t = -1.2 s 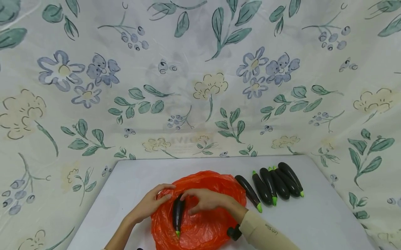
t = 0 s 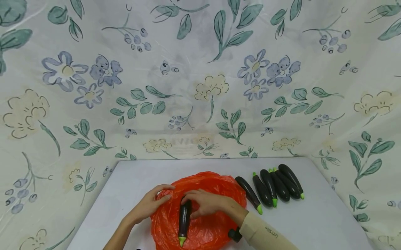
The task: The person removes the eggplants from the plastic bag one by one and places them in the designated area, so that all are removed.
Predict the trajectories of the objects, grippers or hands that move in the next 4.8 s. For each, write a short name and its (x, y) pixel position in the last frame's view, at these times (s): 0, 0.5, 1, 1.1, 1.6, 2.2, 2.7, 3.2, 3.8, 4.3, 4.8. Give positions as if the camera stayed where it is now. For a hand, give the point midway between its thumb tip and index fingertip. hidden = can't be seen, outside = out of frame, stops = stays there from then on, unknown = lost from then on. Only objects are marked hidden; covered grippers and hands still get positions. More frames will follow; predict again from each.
dark purple eggplant with green stem: (184, 221) (191, 222) (192, 218) (193, 216) (198, 205) (207, 195) (213, 187) (221, 182) (238, 175) (249, 169) (268, 161)
right hand: (177, 210) (184, 212) (188, 209) (189, 207) (195, 199) (205, 191) (212, 185) (219, 181) (235, 175) (245, 170) (261, 163)

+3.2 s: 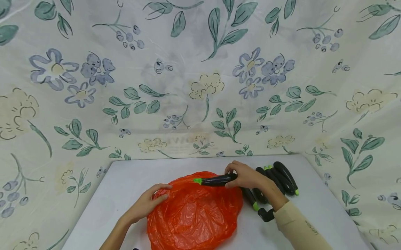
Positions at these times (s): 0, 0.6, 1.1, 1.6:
dark purple eggplant with green stem: (217, 181) (234, 173) (245, 168) (263, 159)
right hand: (215, 180) (231, 174) (240, 169) (257, 161)

